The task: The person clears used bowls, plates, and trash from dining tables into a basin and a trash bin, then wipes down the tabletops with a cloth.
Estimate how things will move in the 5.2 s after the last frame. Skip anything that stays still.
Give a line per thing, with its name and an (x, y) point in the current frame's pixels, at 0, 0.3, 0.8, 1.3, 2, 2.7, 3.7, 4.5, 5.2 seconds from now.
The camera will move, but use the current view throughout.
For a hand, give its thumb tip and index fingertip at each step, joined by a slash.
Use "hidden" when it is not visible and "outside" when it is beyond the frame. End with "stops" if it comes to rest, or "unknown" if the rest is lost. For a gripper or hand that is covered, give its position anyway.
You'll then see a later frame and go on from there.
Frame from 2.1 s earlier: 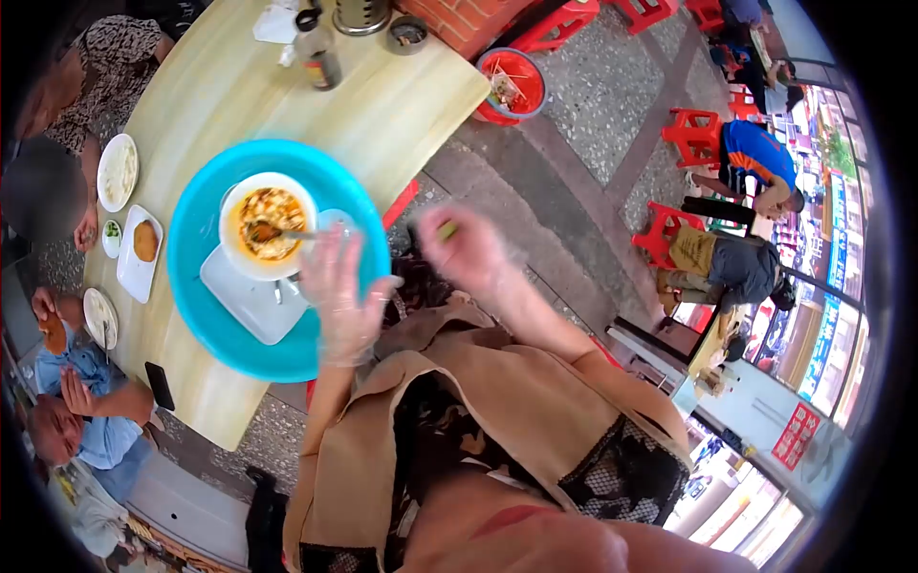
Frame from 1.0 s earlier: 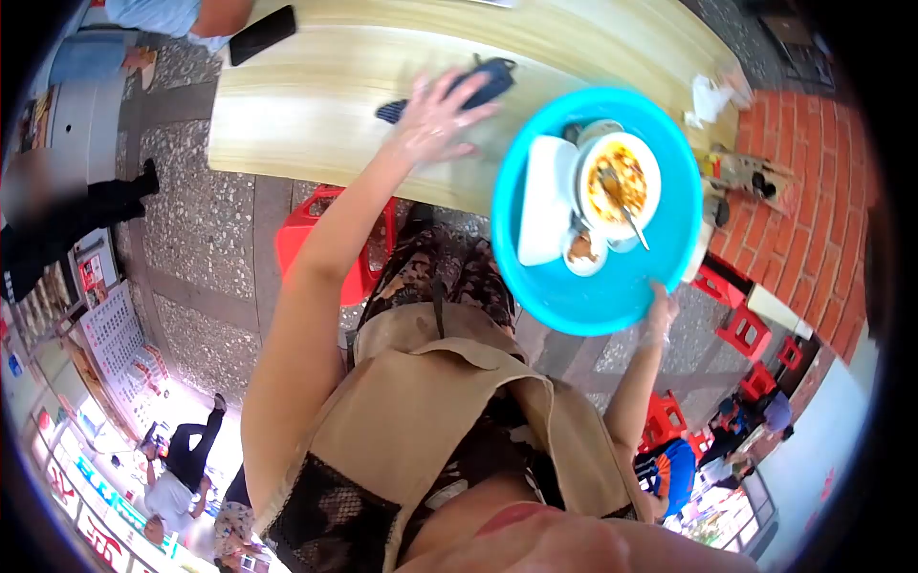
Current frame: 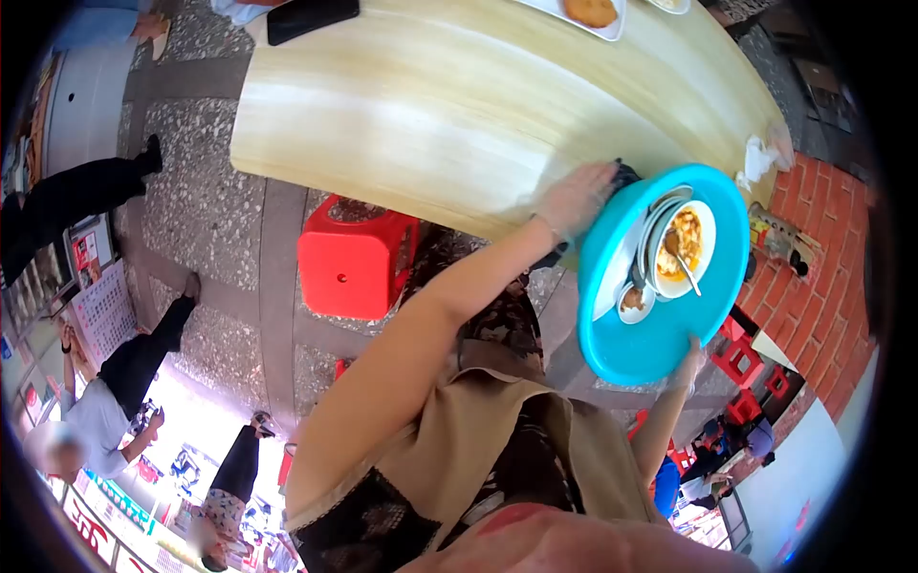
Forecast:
turquoise plastic basin: (664, 275) (654, 271) (654, 318) (677, 325) (684, 326) (672, 327) (681, 352) (710, 419) (774, 338)
dark blue wiping cloth: (614, 180) (346, 156) (670, 157) (686, 180) (686, 180) (687, 161) (687, 235) (733, 361) (749, 353)
crumpled white tissue: (756, 160) (756, 160) (756, 160) (756, 160) (758, 164) (681, 116) (674, 221) (736, 359) (748, 347)
left hand: (596, 193)/(598, 167) (340, 114)/(330, 91) (677, 140)/(685, 127) (748, 192)/(766, 175) (753, 181)/(752, 170) (676, 184)/(691, 172) (667, 258)/(676, 247) (733, 368)/(730, 359) (755, 342)/(755, 342)
right hand: (691, 335)/(690, 332) (692, 335)/(692, 332) (682, 380)/(678, 378) (690, 384)/(687, 382) (693, 382)/(693, 379) (678, 390)/(672, 388) (667, 424)/(663, 409) (682, 462)/(682, 457) (770, 375)/(767, 367)

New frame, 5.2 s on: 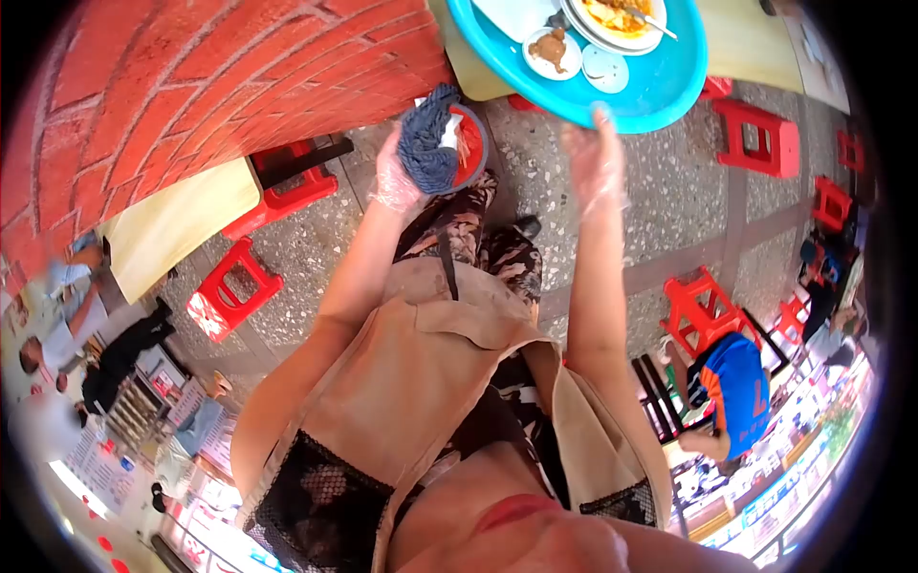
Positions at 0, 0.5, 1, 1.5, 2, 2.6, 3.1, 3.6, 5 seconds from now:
turquoise plastic basin: (578, 43) (579, 1) (579, 1) (592, 2) (734, 47) (804, 94) (798, 88) (809, 102) hidden
dark blue wiping cloth: (427, 140) (453, 160) (600, 199) (733, 179) (750, 145) (804, 164) (805, 186) (813, 148) (846, 134)
crumpled white tissue: (450, 129) (412, 151) (493, 155) (589, 168) hidden hidden hidden hidden hidden
red plastic stool: (756, 139) (756, 139) (756, 139) (756, 139) (756, 139) (756, 139) (785, 142) (835, 122) hidden
left hand: (398, 120)/(437, 108) (412, 157)/(409, 149) (509, 103)/(478, 99) (592, 88)/(571, 78) (743, 109)/(722, 94) (815, 143)/(803, 132) (807, 138)/(798, 136) (821, 155)/(808, 141) unknown
right hand: (589, 115)/(588, 106) (464, 166)/(472, 165) (634, 209)/(631, 197) (757, 185)/(753, 173) (777, 136)/(770, 136) (820, 164)/(816, 166) (824, 185)/(818, 184) (835, 140)/(824, 137) unknown

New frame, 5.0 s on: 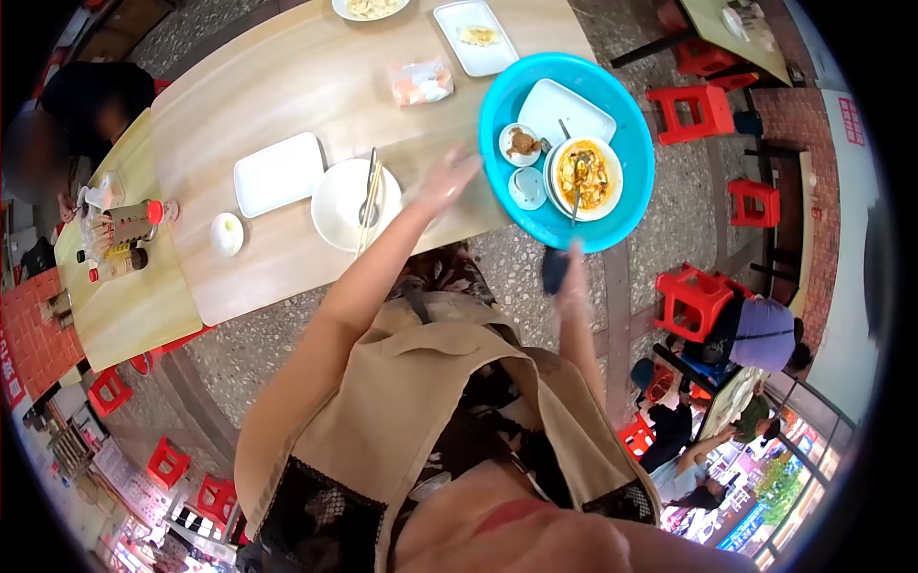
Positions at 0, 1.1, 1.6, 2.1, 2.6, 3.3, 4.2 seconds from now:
dark blue wiping cloth: (554, 269) (440, 128) stops
empty white bowl with spoon: (356, 205) (356, 205) (363, 208) (558, 144) (581, 177) stops
pair of wooden chopsticks: (369, 208) (384, 162) (411, 179) (625, 148) (663, 156) (610, 115) (563, 174)
white rectangular plate: (278, 175) (278, 175) (282, 174) (364, 153) (530, 104) (558, 111) (558, 111)
white bowl with pale leftovers: (370, 6) (370, 6) (370, 6) (370, 6) (370, 6) (370, 6) outside
left hand: (472, 166)/(464, 147) (248, 235)/(251, 238) (278, 199)/(271, 195) (332, 162)/(332, 158) (521, 81)/(518, 80) (401, 60)/(389, 51) (380, 8)/(382, 4)
right hand: (563, 247)/(557, 247) (375, 179)/(378, 174) (387, 209)/(398, 209) (577, 168)/(579, 171) (644, 165)/(652, 182) (583, 114)/(575, 127) (547, 165)/(542, 181)

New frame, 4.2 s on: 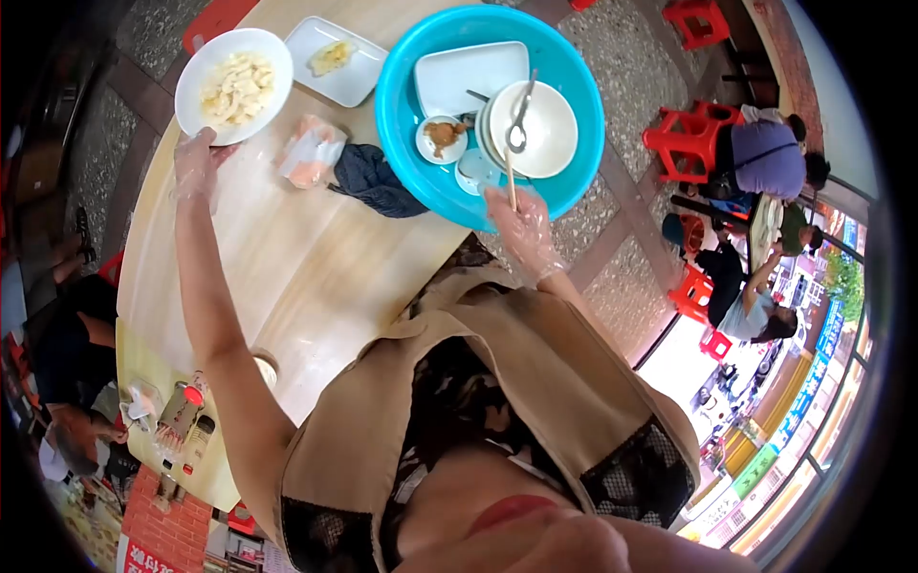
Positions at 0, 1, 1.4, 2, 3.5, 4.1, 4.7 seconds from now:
pair of wooden chopsticks: (511, 179) (578, 127) (360, 222) (509, 73) (487, 161) (519, 100) (587, 7)
white bowl with pale leftovers: (234, 86) (541, 130) stops
small white sauce dish: (264, 372) (264, 372) (265, 362) (419, 171) (430, 149) stops
white rectangular plate: (334, 60) (334, 60) (334, 60) (334, 60) (420, 168) (405, 145) (409, 158)
left hand: (213, 128)/(212, 114) (395, 204)/(366, 192) (262, 376)/(259, 380) (379, 171)/(375, 155) (392, 224)/(380, 205) (405, 189)/(390, 169) (415, 200)/(399, 189)
right hand: (490, 195)/(493, 210) (534, 143)/(532, 167) (357, 256)/(375, 262) (484, 101)/(487, 119) (512, 168)/(515, 153) (553, 118)/(554, 116) (590, 26)/(594, 30)

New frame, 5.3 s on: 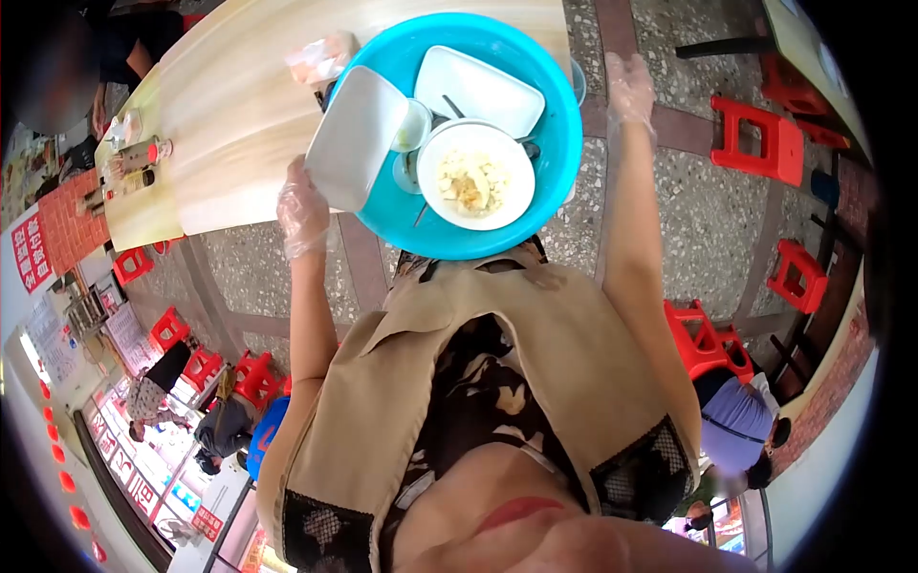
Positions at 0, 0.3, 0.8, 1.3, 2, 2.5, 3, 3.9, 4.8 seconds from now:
dark blue wiping cloth: (326, 96) (328, 100) (333, 108) (260, 146) (219, 196) (202, 192) (247, 55) (194, 44) (294, 109)
small white sauce dish: (409, 125) (409, 125) (411, 125) (389, 131) stops
white rectangular plate: (354, 138) (414, 75) (465, 89) (427, 91) stops
left hand: (306, 179)/(304, 158) (331, 106)/(335, 82) (305, 107)/(291, 105) (253, 194)/(245, 175) (209, 254)/(209, 249) (184, 215)/(181, 213) (185, 159)/(176, 163) (183, 158)/(174, 159) (179, 163)/(175, 161)
right hand: (605, 59)/(624, 61) (586, 81)/(598, 71) (532, 107)/(542, 93) (263, 142)/(271, 135) (212, 214)/(209, 193) (193, 218)/(189, 204) (226, 81)/(228, 64) (191, 46)/(188, 40) (273, 126)/(274, 113)

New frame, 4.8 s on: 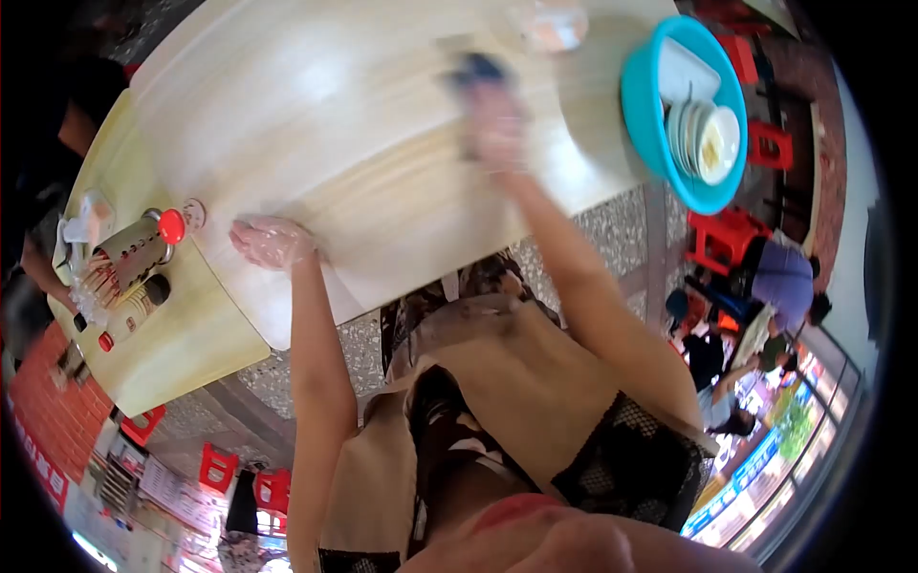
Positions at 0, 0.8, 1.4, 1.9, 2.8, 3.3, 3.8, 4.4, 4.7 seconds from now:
turquoise plastic basin: (684, 115) (684, 115) (656, 142) (456, 209) (373, 207) stops
dark blue wiping cloth: (482, 89) (664, 234) (637, 240) (595, 250) (600, 148) (551, 69) outside outside (276, 76)
white bowl with pale leftovers: (717, 145) (717, 145) (700, 157) (516, 192) (427, 176) stops
small white sauce dish: (652, 108) (652, 108) (605, 156) (424, 263) hidden hidden hidden hidden hidden
white rectangular plate: (687, 74) (687, 74) (655, 95) (405, 167) (324, 152) stops
orange and white tissue pack: (551, 24) (551, 24) (551, 24) (551, 24) (542, 27) (535, 98) (483, 69) (495, 68) (490, 80)
left hand: (260, 217)/(238, 220) (629, 74)/(606, 57) (606, 154)/(585, 121) (357, 311)/(333, 300) (528, 56)/(521, 33) (546, 128)/(525, 121) (504, 89)/(492, 93) (505, 84)/(490, 84) (511, 91)/(482, 80)
right hand: (476, 109)/(476, 90) (678, 214)/(675, 207) (711, 185)/(710, 183) (597, 180)/(590, 176) (608, 175)/(600, 164) (560, 95)/(545, 80) (590, 4)/outside outside (302, 85)/(287, 92)

